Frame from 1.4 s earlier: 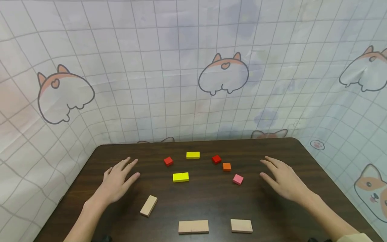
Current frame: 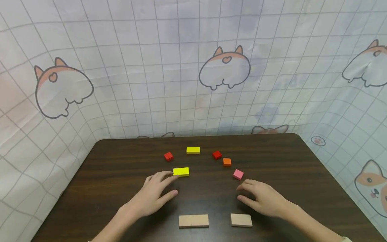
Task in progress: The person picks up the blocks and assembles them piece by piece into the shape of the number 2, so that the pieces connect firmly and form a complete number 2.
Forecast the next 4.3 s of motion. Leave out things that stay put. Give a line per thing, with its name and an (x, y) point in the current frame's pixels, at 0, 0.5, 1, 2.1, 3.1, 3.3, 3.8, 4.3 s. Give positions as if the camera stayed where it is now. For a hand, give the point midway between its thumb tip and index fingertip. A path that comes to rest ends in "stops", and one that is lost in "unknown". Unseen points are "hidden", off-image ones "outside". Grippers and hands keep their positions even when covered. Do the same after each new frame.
short plain wooden block: (241, 220) (241, 220) (241, 220) (236, 213) (220, 197) (217, 197) stops
left hand: (178, 181) (188, 194) (194, 210) (193, 219) stops
right hand: (235, 192) (232, 203) (232, 213) (231, 210) (215, 195) (212, 195) (210, 198) (210, 197)

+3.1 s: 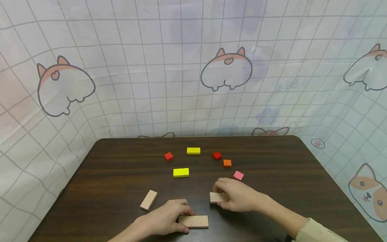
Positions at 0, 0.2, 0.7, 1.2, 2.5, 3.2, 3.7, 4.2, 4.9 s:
long plain wooden block: (193, 222) (193, 222) (193, 222) (194, 221) (192, 217) (191, 202) stops
left hand: (193, 220) (193, 220) (193, 220) (193, 220) (191, 215) (189, 201) stops
right hand: (215, 196) (212, 196) (210, 198) (210, 198) (209, 197) (208, 198) (208, 198) (209, 198) (204, 198)

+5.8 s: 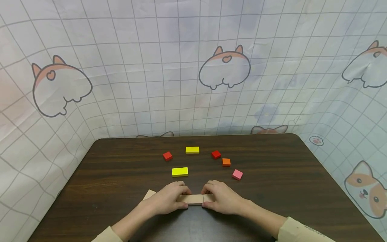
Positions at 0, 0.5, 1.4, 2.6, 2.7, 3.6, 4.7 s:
short plain wooden block: (148, 196) (148, 196) (148, 196) (148, 199) (148, 199) (150, 197) (172, 183)
left hand: (190, 198) (181, 191) (153, 192) (151, 196) (152, 196) (152, 195) (173, 181)

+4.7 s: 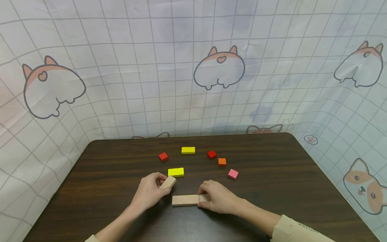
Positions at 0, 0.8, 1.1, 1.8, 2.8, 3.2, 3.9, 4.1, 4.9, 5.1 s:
short plain wooden block: (167, 184) (182, 181) (184, 181) (185, 183) stops
left hand: (169, 182) (183, 178) (185, 179) (186, 182) (186, 185) (183, 188) (182, 196) stops
right hand: (198, 198) (198, 198) (198, 198) (198, 198) (198, 198) (197, 197) (196, 185) (195, 180) (185, 167) (183, 167)

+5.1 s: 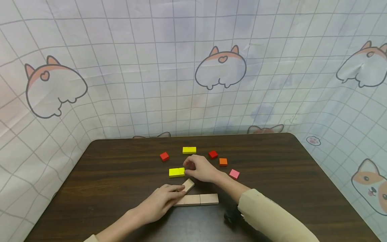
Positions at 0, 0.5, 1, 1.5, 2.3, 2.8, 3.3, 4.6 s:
yellow rectangular block: (177, 172) (177, 172) (176, 172) (177, 172) (184, 171) (193, 170) (197, 172) (197, 176)
right hand: (184, 167) (181, 168) (178, 170) (179, 170) (186, 168) (194, 168) (197, 170) (197, 173)

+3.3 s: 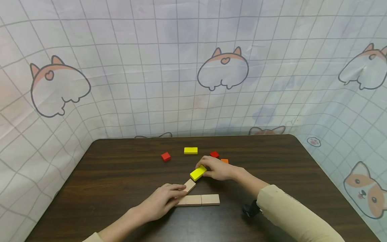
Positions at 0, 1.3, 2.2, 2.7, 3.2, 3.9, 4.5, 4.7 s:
right hand: (199, 170) (198, 174) (198, 174) (201, 172) (214, 170) (232, 170) (233, 174) (234, 175)

